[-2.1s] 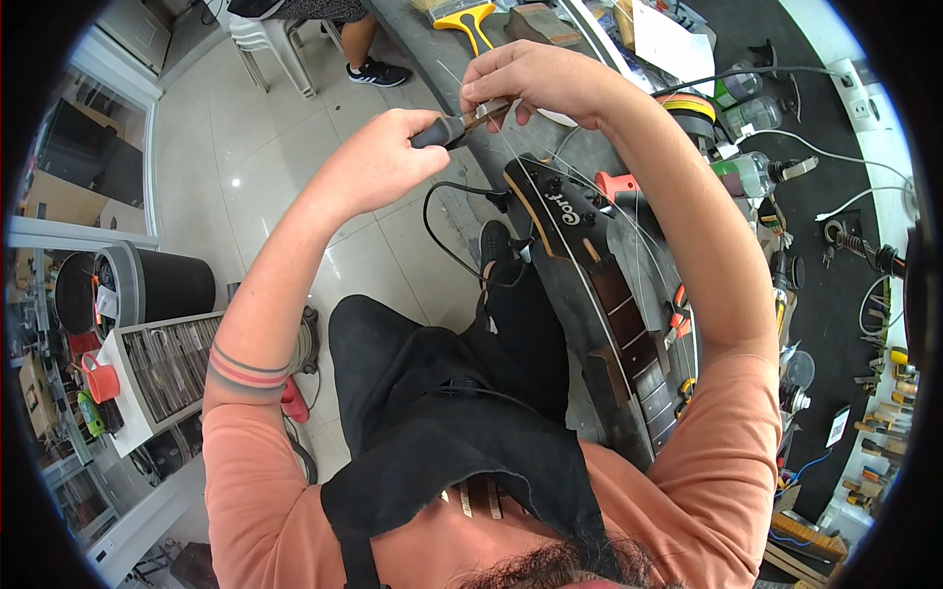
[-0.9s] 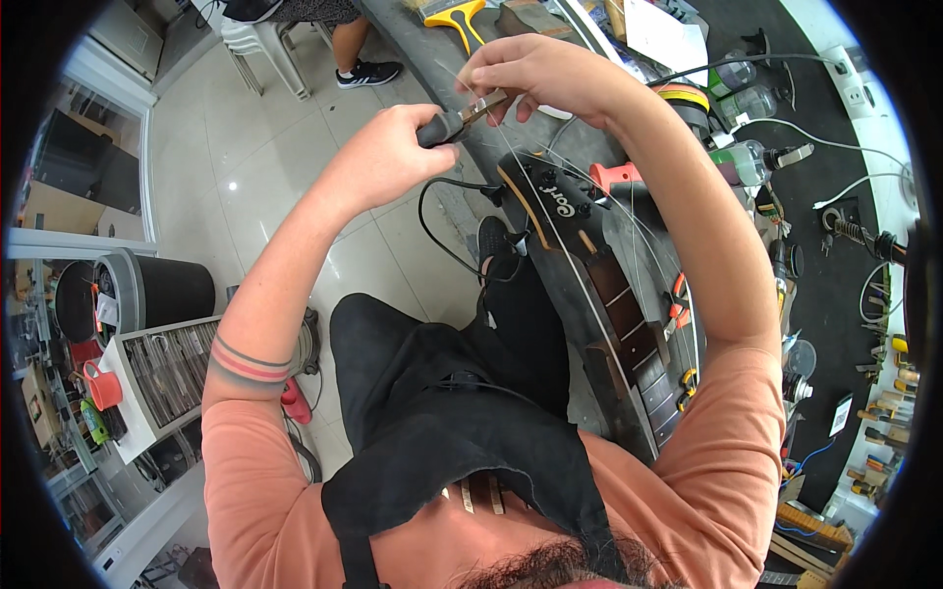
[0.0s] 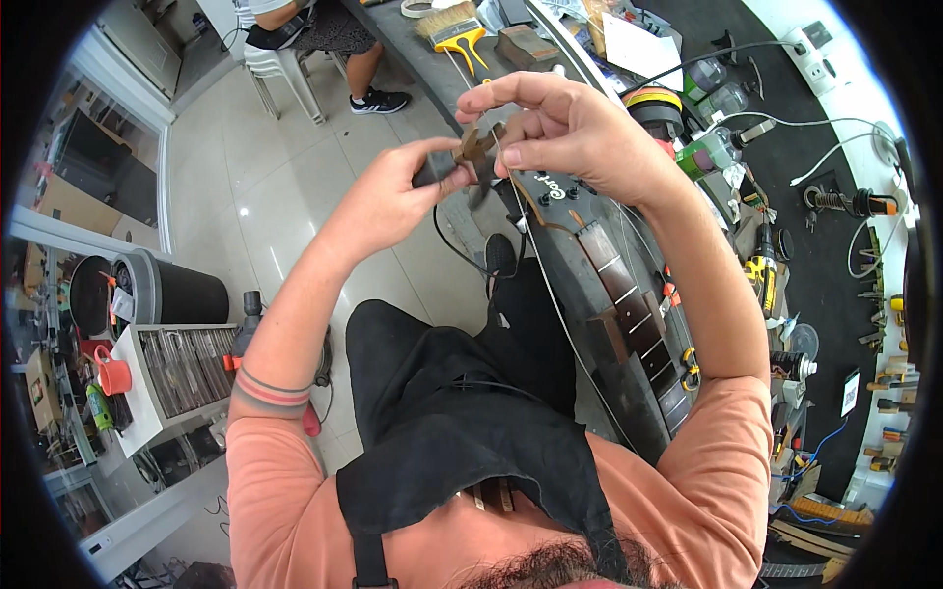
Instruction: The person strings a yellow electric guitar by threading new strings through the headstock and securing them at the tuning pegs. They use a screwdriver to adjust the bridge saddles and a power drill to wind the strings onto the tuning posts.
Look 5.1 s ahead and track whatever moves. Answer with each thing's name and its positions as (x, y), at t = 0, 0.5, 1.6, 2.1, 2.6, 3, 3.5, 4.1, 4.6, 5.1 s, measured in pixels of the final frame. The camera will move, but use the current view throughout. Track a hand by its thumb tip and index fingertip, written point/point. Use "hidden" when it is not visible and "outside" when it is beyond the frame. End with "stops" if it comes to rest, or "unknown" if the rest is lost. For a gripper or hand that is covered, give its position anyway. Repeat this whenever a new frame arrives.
black-handled cutting pliers: (464, 158) (387, 288) (397, 392) (350, 321) (362, 238) (400, 185) (488, 64) (512, 37) (418, 75) (414, 148)
thick guitar string: (542, 272) (522, 369) (529, 389) (546, 392) (611, 461) (611, 461) (611, 461) (611, 461) (611, 461) hidden
medium guitar string: hidden hidden hidden hidden (721, 473) (721, 473) (742, 445) (773, 398) (785, 368) (603, 212)
left hand: (469, 178)/(461, 160) (411, 331)/(436, 235) (378, 360)/(383, 360) (380, 328)/(359, 302) (387, 247)/(382, 227) (423, 175)/(420, 159) (512, 88)/(499, 82) (536, 59)/(522, 31) (437, 96)/(431, 83) (421, 172)/(419, 157)
right hand: (507, 160)/(469, 104) (508, 313)/(473, 229) (414, 349)/(413, 312) (416, 349)/(412, 313) (771, 497)/(777, 490) (707, 550)/(712, 547) (707, 532)/(710, 537) (772, 332)/(766, 356) (767, 192)/(745, 200) (531, 100)/(533, 113)

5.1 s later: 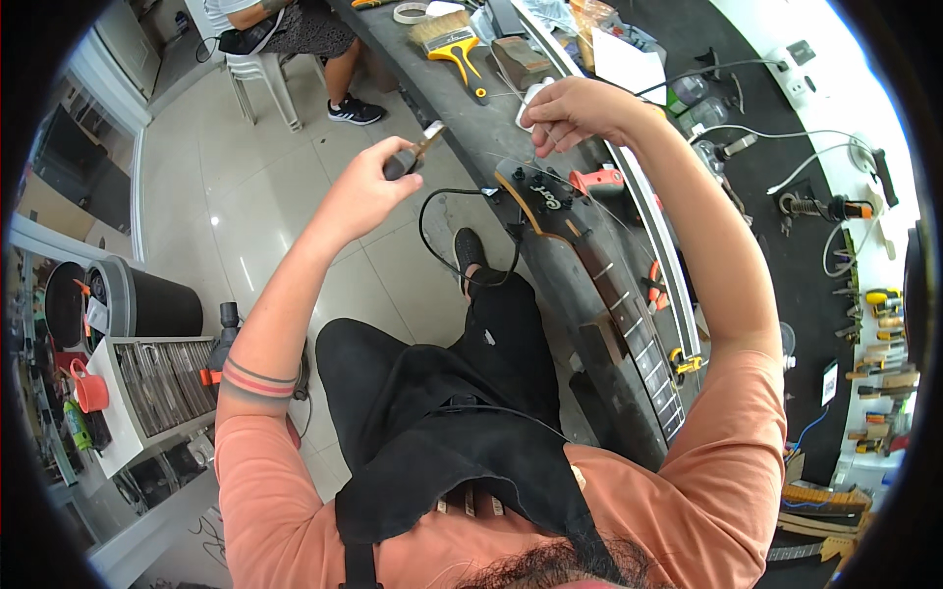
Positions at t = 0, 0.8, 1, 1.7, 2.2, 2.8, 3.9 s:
black-handled cutting pliers: (411, 155) (453, 124) (460, 120) (469, 109) (460, 105) (464, 105) (338, 183)
medium guitar string: (597, 221) (561, 209) (560, 207) (558, 218) (559, 205) (564, 216) hidden
left hand: (418, 178)/(415, 164) (435, 144)/(449, 130) (443, 138)/(456, 121) (468, 125)/(457, 117) (466, 122)/(453, 121) (478, 128)/(448, 116) (353, 174)/(346, 161)
right hand: (530, 111)/(529, 124) (483, 99)/(493, 102) (480, 98)/(490, 99) (480, 96)/(483, 100) (476, 89)/(481, 95) (478, 89)/(483, 95) (671, 173)/(671, 149)

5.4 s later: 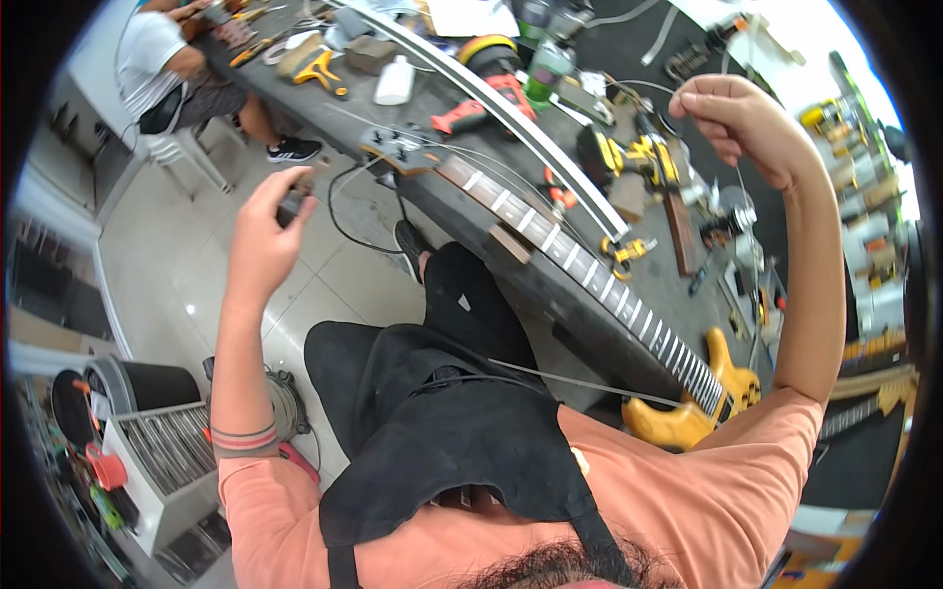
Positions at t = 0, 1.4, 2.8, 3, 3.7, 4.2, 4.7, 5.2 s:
black-handled cutting pliers: (295, 199) (356, 123) (353, 128) (378, 116) (511, 70) (392, 10) (559, 41) (705, 267)
thin guitar string: (748, 221) (471, 185) (460, 191) (474, 173) (498, 130) (650, 310) (650, 310) hidden
left hand: (311, 198)/(303, 171) (351, 139)/(344, 142) (359, 137)/(338, 131) (337, 93)/(348, 79) (552, 106)/(543, 94) (411, 14)/outside (576, 71)/(588, 41) (685, 282)/(705, 286)
right hand: (684, 96)/(677, 115) (347, 96)/(352, 102) (345, 93)/(348, 101) (383, 27)/(382, 30) (611, 82)/(601, 90) (803, 326)/(796, 320) (748, 456)/(749, 451) (754, 452)/(756, 446)

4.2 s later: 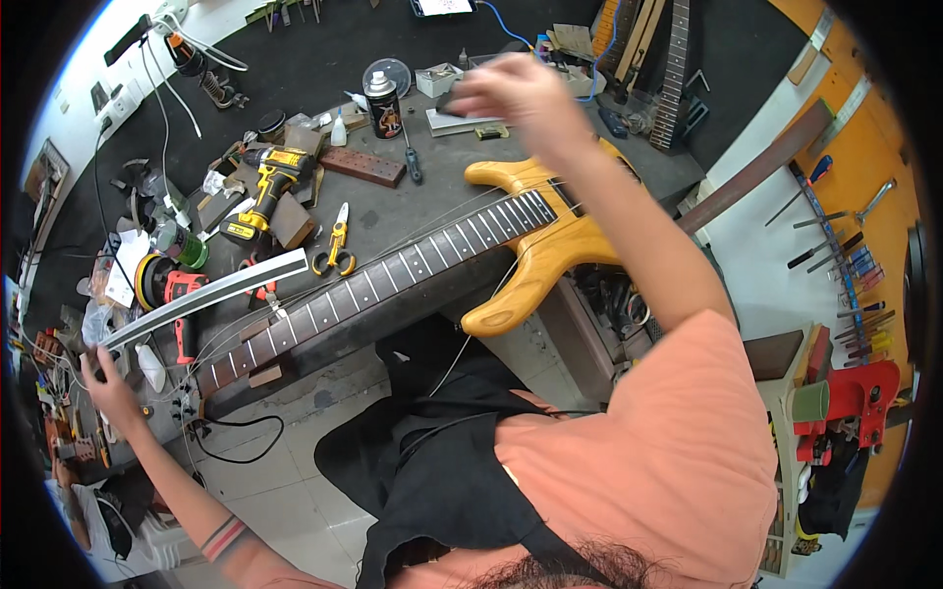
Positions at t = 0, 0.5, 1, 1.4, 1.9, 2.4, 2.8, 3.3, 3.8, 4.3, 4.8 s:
black-handled cutting pliers: (96, 362) (129, 269) (403, 155) (397, 168) stops
yellow cordless drill: (268, 188) (268, 188) (268, 188) (268, 188) (268, 188) (268, 188) (268, 188) (260, 172) (352, 431) (443, 510) (447, 505)
thin screwdriver bit: hidden hidden hidden hidden hidden hidden hidden hidden (391, 280) (413, 339) (442, 329)
left hand: (100, 355)/(89, 356) (151, 265)/(133, 239) (407, 185)/(423, 161) (273, 312)/(277, 291) (136, 437)/(126, 429) (173, 494)/(162, 490) (226, 221)/(203, 199) (263, 186)/(234, 165) (384, 415)/(342, 380) (432, 461)/(402, 455) (440, 459)/(418, 442)
right hand: (475, 77)/(473, 80) (652, 164)/(649, 161) (655, 153)/(650, 148) (660, 144)/(656, 138) unknown

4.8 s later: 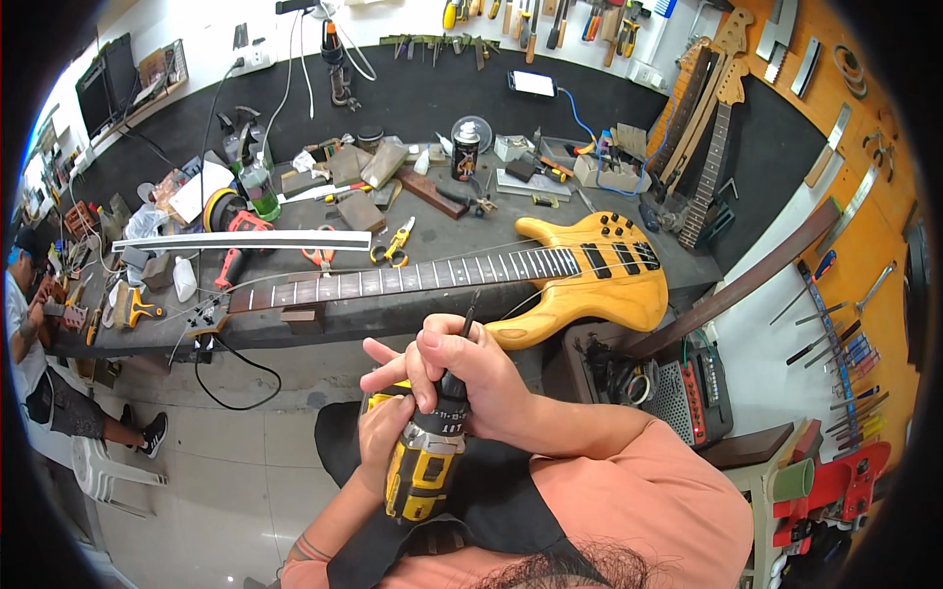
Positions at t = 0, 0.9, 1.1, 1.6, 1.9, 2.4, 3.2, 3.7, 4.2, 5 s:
yellow cordless drill: (424, 454) (401, 424) (377, 404) (399, 432) (432, 455) (386, 436) (309, 383) (310, 346) (266, 325) (273, 326)
thin screwdriver bit: (471, 311) (457, 273) (437, 252) (441, 307) (466, 305) (481, 226) (468, 36) hidden hidden hidden
left hand: (428, 428)/(417, 399) (404, 400)/(385, 364) (421, 392)/(364, 341) (390, 411)/(405, 384) (408, 424)/(426, 404) (351, 394)/(392, 390) (331, 374)/(274, 337) (339, 340)/(282, 303) (297, 325)/(284, 311) (307, 322)/(287, 308)
right hand: (425, 337)/(440, 374) (441, 314)/(388, 344) (426, 346)/(337, 339) (408, 324)/(396, 357) (431, 358)/(456, 389) (475, 215)/(444, 255) (470, 44)/(480, 43) (498, 90)/(500, 89) (464, 154)/(456, 151) (460, 146)/(460, 146)

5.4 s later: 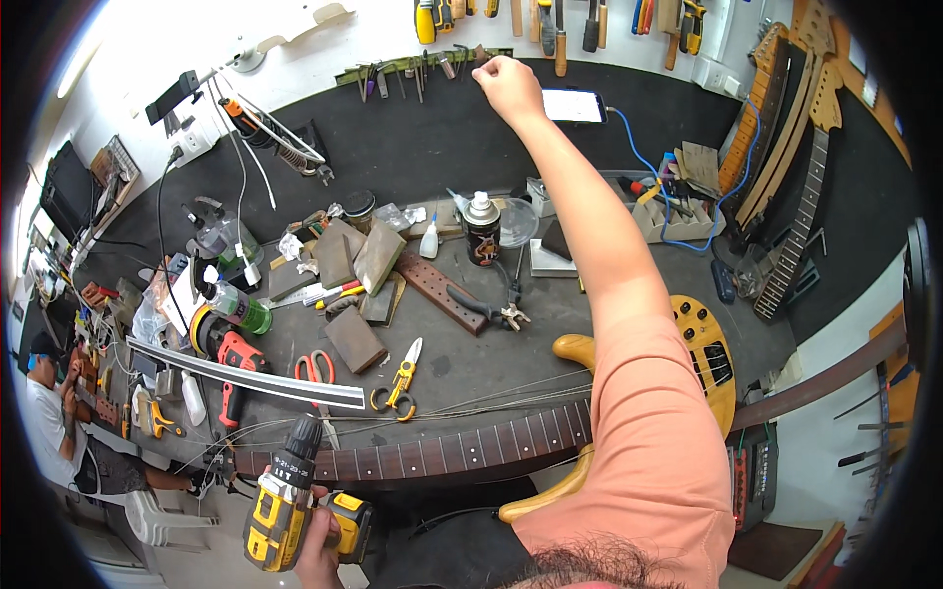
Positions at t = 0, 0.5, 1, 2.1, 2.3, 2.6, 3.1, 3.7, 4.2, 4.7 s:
yellow cordless drill: (287, 504) (279, 494) (273, 493) (271, 510) (345, 547) (399, 579) outside outside outside outside
black string winder attachment: hidden hidden hidden (572, 53) (450, 291) (399, 534) (373, 583) (397, 552) (374, 531) (370, 541)
left hand: (318, 510)/(296, 482) (303, 506)/(287, 479) (300, 509)/(267, 469) (315, 543)/(303, 484) (384, 545)/(306, 503) (419, 578)/(353, 536) (364, 578)/(385, 554) (390, 558)/(405, 547) (390, 563)/(399, 537) (372, 573)/(404, 547)
right hand: (476, 74)/(485, 76) outside outside (581, 17)/(564, 42) (455, 204)/(435, 286) (384, 477)/(381, 528) (360, 541)/(362, 579) (378, 505)/(385, 540) (402, 515)/(347, 522) (388, 529)/(343, 538)

